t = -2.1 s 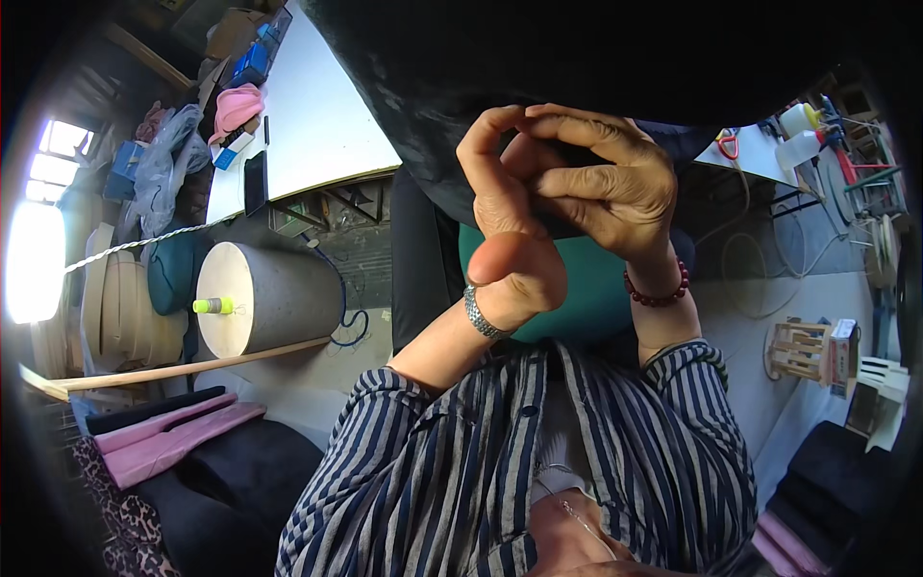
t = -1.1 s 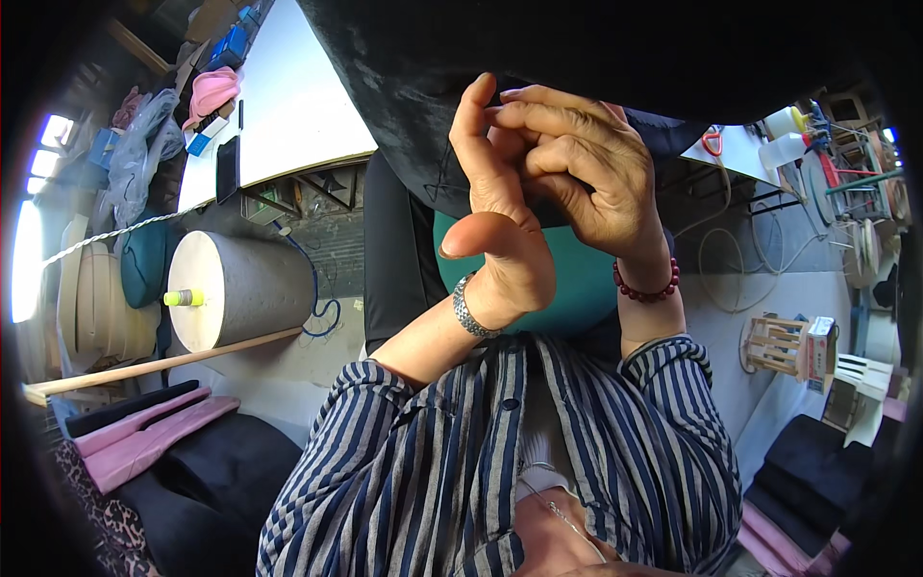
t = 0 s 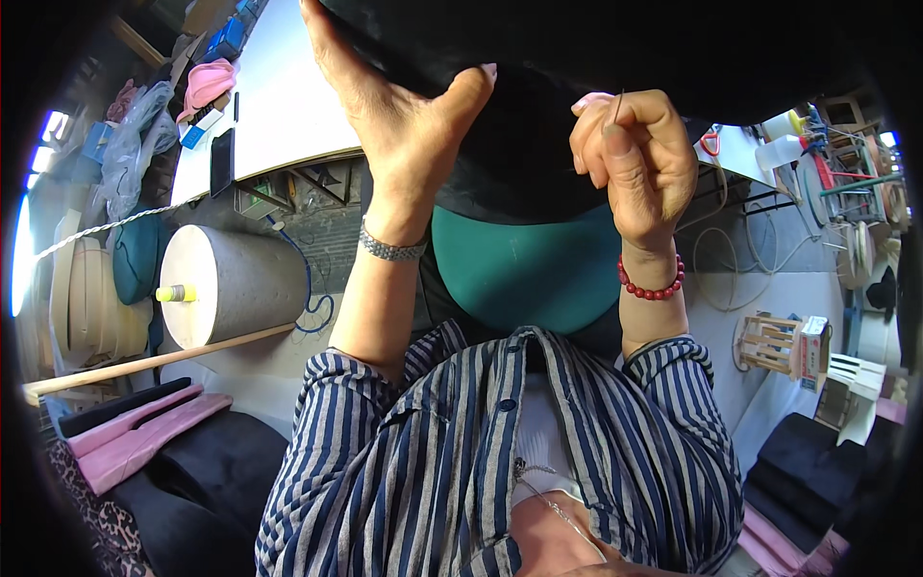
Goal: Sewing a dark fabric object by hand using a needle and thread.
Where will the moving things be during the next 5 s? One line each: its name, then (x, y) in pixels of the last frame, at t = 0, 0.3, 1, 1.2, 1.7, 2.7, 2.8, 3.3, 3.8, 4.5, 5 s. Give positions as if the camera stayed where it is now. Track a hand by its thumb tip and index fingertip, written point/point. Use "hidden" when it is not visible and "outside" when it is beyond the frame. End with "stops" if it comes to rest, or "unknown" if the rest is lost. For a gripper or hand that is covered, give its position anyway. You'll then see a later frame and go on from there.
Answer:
sewing needle with dark thread: (619, 110) (729, 227) (783, 326) (786, 326) (763, 288) (546, 93) (549, 93) (554, 90) (551, 89) (549, 86) (556, 91)
large black velvet cushion: (555, 69) (535, 74) (516, 68) (511, 70) (507, 77) hidden hidden hidden (512, 73) (524, 72) (521, 68)
left hand: (501, 71)/outside (476, 63)/outside (475, 56)/outside (471, 56)/outside (480, 57)/(297, 6) unknown
right hand: (603, 129)/(601, 129) (603, 150)/(601, 144) (800, 322)/(796, 316) (801, 326)/(799, 324) (695, 185)/(695, 171) (574, 107)/(565, 90) (578, 108)/(570, 92) (578, 107)/(575, 91) (571, 104)/(566, 84) (565, 98)/(571, 84) (584, 110)/(586, 89)

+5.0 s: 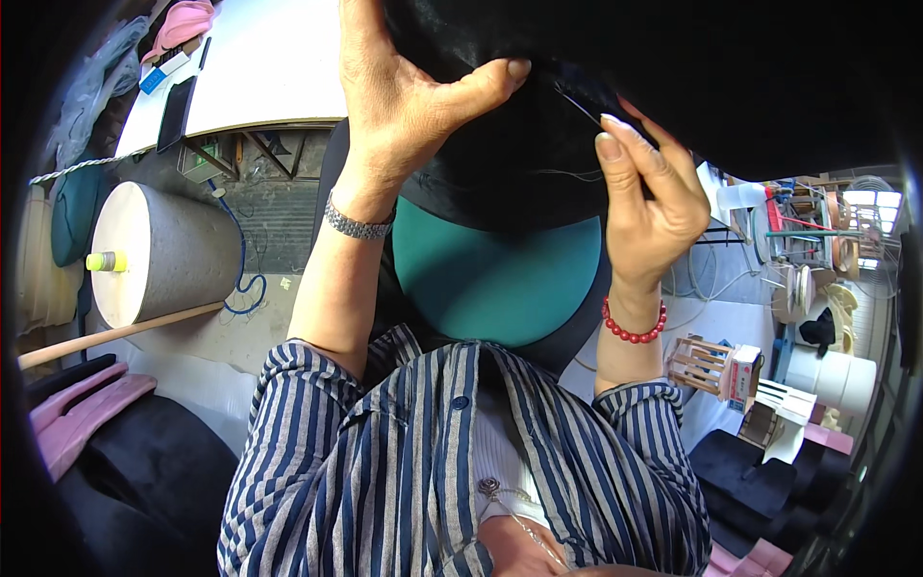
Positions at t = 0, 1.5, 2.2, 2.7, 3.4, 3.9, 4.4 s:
right hand: (601, 133)/(611, 115) (611, 135)/(614, 118) (607, 130)/(618, 119) (604, 130)/(613, 122) (589, 122)/(597, 105) (582, 117)/(591, 101) (577, 112)/(589, 98)

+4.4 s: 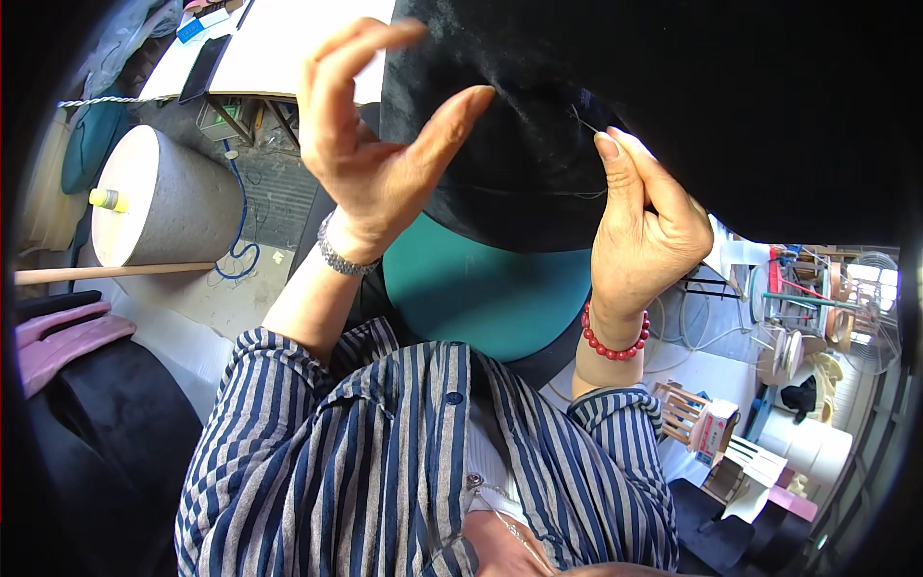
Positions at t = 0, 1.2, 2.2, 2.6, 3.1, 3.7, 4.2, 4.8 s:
sewing needle with dark thread: (590, 127) (585, 123) (579, 117) (568, 111) (563, 112) (552, 109) (569, 124) (563, 125)
left hand: (483, 104)/(404, 29) (513, 99)/(514, 94) (485, 173)/outside (513, 103)/outside (544, 110)/outside (517, 97)/outside (495, 129)/(538, 110) (503, 109)/(539, 93)
right hand: (601, 139)/(616, 126) (593, 140)/(613, 120) (586, 128)/(609, 115) (579, 119)/(602, 105) (573, 120)/(592, 105) (557, 115)/(581, 94) (576, 135)/(598, 110) (590, 140)/(606, 114)

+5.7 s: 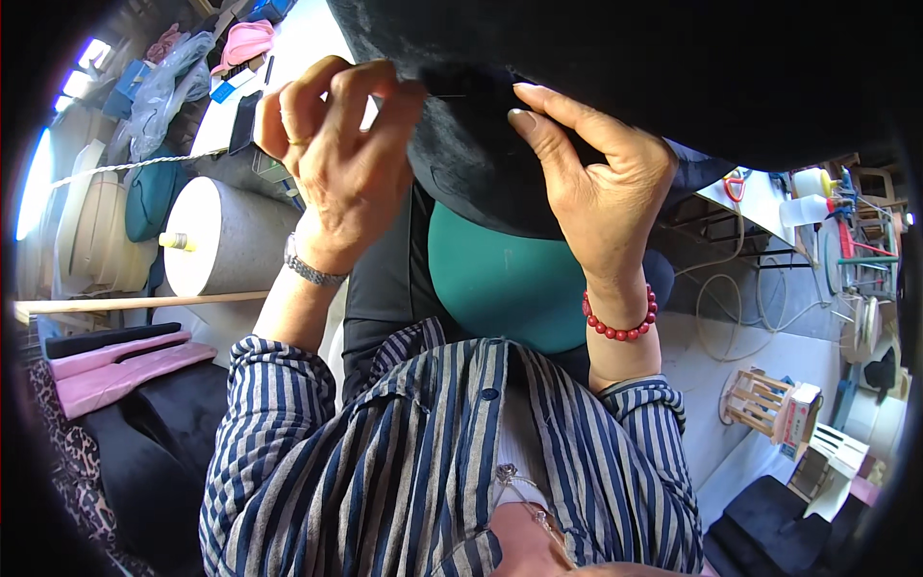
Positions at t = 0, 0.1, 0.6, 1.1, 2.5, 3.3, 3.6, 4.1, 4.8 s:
sewing needle with dark thread: (443, 95) (457, 93) (378, 105) (311, 123) hidden hidden hidden hidden hidden
left hand: (390, 121)/(421, 88) (406, 123)/(437, 94) (362, 103)/(383, 79) (288, 138)/(296, 129) (504, 145)/(475, 141) (381, 142)/(378, 154) (402, 158)/(397, 171) (361, 174)/(353, 183) (296, 222)/(289, 225)
right hand: (517, 115)/(524, 89) (524, 118)/(530, 92) (536, 123)/(542, 94) (539, 136)/(549, 110) (526, 125)/(543, 109) (571, 169)/(571, 170) (578, 172)/(575, 174) (579, 170)/(590, 182) (606, 172)/(597, 158)

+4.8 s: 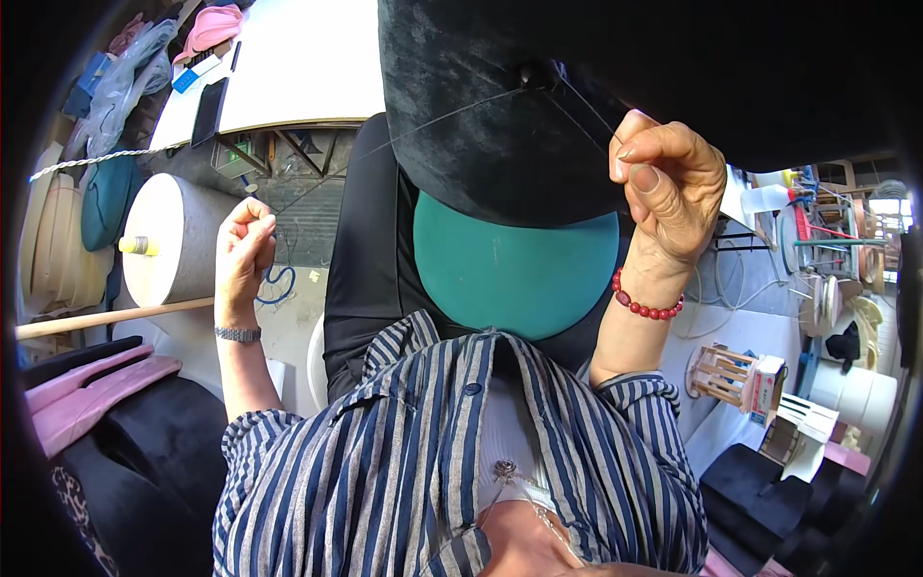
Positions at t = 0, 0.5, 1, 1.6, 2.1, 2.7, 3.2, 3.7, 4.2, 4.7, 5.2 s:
left hand: (273, 217)/(265, 222) (387, 170)/(371, 134) (516, 123)/(499, 110) (342, 192)/(338, 173) (241, 196)/(241, 186) (219, 187)/(219, 174) (244, 183)/(244, 170) (278, 179)/(277, 179) (222, 207)/(225, 212) (253, 225)/(256, 234) (514, 273)/(510, 254)
right hand: (630, 171)/(619, 156) (651, 159)/(623, 136) (655, 169)/(622, 153) (635, 164)/(617, 146) (631, 147)/(620, 127) (547, 138)/(576, 95) (561, 100)/(575, 105) (589, 110)/(591, 123) (634, 127)/(628, 102) (611, 133)/(606, 124) (548, 176)/(554, 164)

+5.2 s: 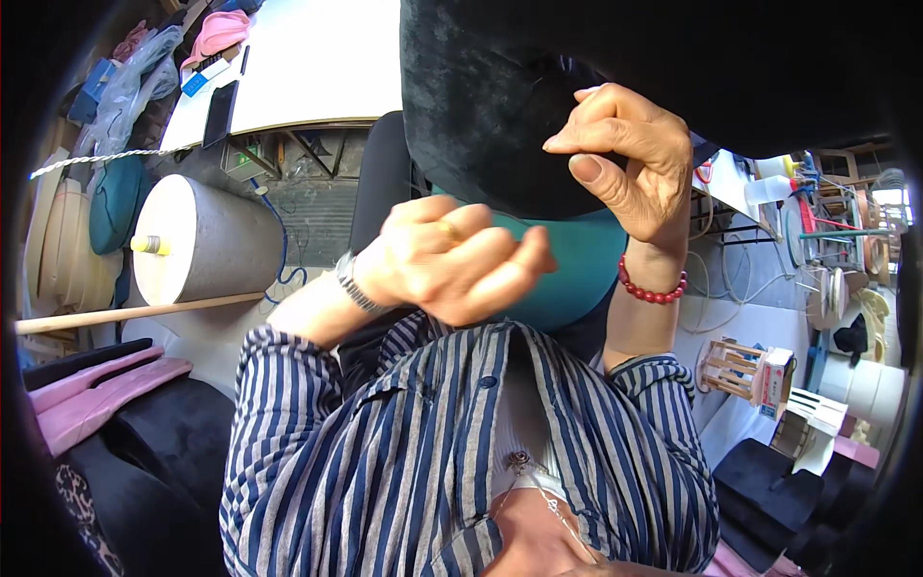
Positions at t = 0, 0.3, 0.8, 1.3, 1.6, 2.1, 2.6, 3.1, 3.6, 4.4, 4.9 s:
sewing needle with dark thread: hidden (506, 162) (542, 164) (561, 158) hidden hidden hidden (785, 344) (735, 271) (522, 99) hidden
large black velvet cushion: (597, 72) (597, 72) (597, 72) (597, 72) (597, 72) (612, 47) (603, 41) (614, 53) (600, 66) (587, 69) (588, 64)
left hand: (529, 255)/(525, 235) (577, 254)/(603, 260) (595, 277)/(578, 259) (581, 267)/(617, 276) (514, 102)/outside (528, 46)/outside (523, 40)/outside (512, 48)/outside (506, 55)/(546, 47) (504, 61)/(535, 42) (533, 114)/(508, 72)
right hand: (559, 160)/(564, 150) (565, 186)/(553, 167) (562, 212)/(552, 186) (569, 196)/(578, 185) (596, 195)/(599, 193) (593, 142)/(588, 144) (754, 176)/(743, 179) (785, 352)/(777, 355) (752, 324)/(750, 317) (534, 102)/(547, 103) (605, 105)/(629, 89)

